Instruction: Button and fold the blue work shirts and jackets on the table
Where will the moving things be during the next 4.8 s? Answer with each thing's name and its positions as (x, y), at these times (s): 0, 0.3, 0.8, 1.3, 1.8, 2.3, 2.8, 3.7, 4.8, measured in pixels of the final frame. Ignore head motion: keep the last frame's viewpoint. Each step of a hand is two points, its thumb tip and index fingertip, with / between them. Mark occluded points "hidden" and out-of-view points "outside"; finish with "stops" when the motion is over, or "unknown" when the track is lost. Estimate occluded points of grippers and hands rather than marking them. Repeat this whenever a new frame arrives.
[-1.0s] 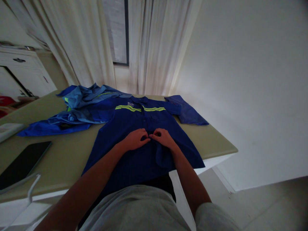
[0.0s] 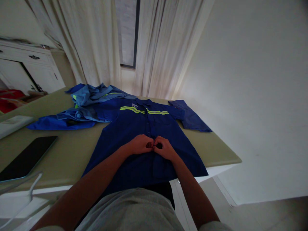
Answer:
left hand: (151, 148)/(149, 149) (151, 147)/(151, 147) (150, 150)/(152, 146) (148, 150)/(150, 148) (150, 150)/(148, 150) (151, 150)/(150, 148) (151, 148)/(150, 147) (153, 142)/(152, 140) (154, 121)/(154, 119)
right hand: (154, 147)/(155, 147) (154, 147)/(155, 148) (154, 145)/(154, 147) (154, 143)/(153, 148) (153, 146)/(154, 148) (152, 148)/(153, 149) (152, 145)/(153, 146) (156, 138)/(159, 139) (150, 186)/(142, 173)

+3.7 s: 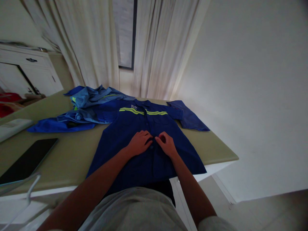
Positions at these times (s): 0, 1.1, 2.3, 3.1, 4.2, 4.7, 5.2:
navy work shirt with reflective stripes: (149, 138) (147, 141) (145, 127) (146, 133) (144, 137) stops
left hand: (152, 142)/(152, 140) (153, 121)/(153, 119) (146, 115)/(146, 113) (140, 111)/(137, 114) (104, 103)/(97, 100) (122, 124)/(125, 118) (115, 118)/(111, 116)
right hand: (155, 138)/(158, 139) (151, 185)/(142, 172) unknown

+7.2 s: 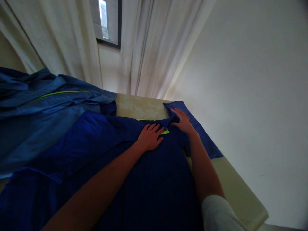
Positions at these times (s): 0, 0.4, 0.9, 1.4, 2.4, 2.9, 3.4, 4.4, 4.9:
navy work shirt with reflective stripes: (135, 169) (134, 170) (136, 171) (132, 174) (131, 180) (130, 176) (130, 179) outside (123, 216)
right hand: (174, 122)/(173, 112) (171, 125)/(167, 119) (177, 123)/(178, 121) (186, 121)/(187, 123) (156, 146)/(153, 139) (152, 123)/(150, 120) (150, 127)/(147, 121) (172, 156)/(171, 143) outside

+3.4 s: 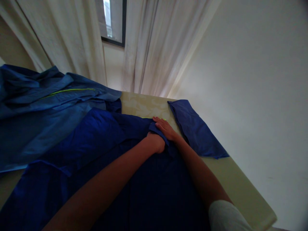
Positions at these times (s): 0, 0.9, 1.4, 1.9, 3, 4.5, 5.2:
navy work shirt with reflective stripes: (135, 175) outside (127, 215) outside (125, 169) (138, 216) (194, 124)
left hand: (167, 150)/(166, 144) outside unknown
right hand: (155, 125)/(151, 119) (177, 154)/(176, 141) outside outside/(287, 213) (194, 179)/(194, 163) (179, 196)/(176, 183) (174, 105)/(171, 101)

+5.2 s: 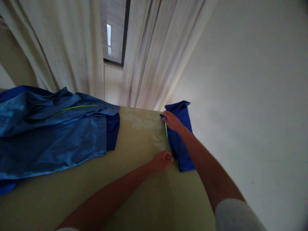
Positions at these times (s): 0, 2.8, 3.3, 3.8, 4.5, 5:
navy work shirt with reflective stripes: (180, 135) (199, 174) stops
light blue work shirt with thin yellow stripe: (55, 122) hidden (209, 161) (162, 126) (137, 170) (133, 163)
left hand: (173, 160)/(175, 159) (94, 136)/(92, 125) (124, 160)/(126, 143) (84, 117)/(86, 113) outside unknown

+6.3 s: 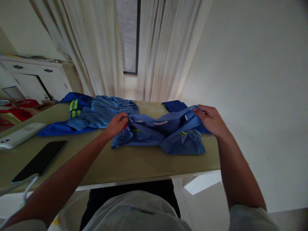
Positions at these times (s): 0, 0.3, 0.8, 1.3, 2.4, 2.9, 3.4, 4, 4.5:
light blue work shirt with thin yellow stripe: (161, 132) (154, 113) (148, 121) (155, 129) (148, 145) (143, 146) (144, 148) (145, 143) (146, 146)
left hand: (129, 117)/(128, 120) (137, 90)/(133, 84) (153, 136)/(154, 133) (136, 130)/(137, 134) (125, 124)/(124, 120) unknown
right hand: (192, 108)/(194, 115) (175, 91)/(174, 90) (176, 134)/(175, 128) (194, 125)/(191, 123) (159, 147)/(162, 136) (151, 156)/(156, 144) (172, 120)/(174, 117) (171, 117)/(172, 118) (181, 120)/(176, 118)

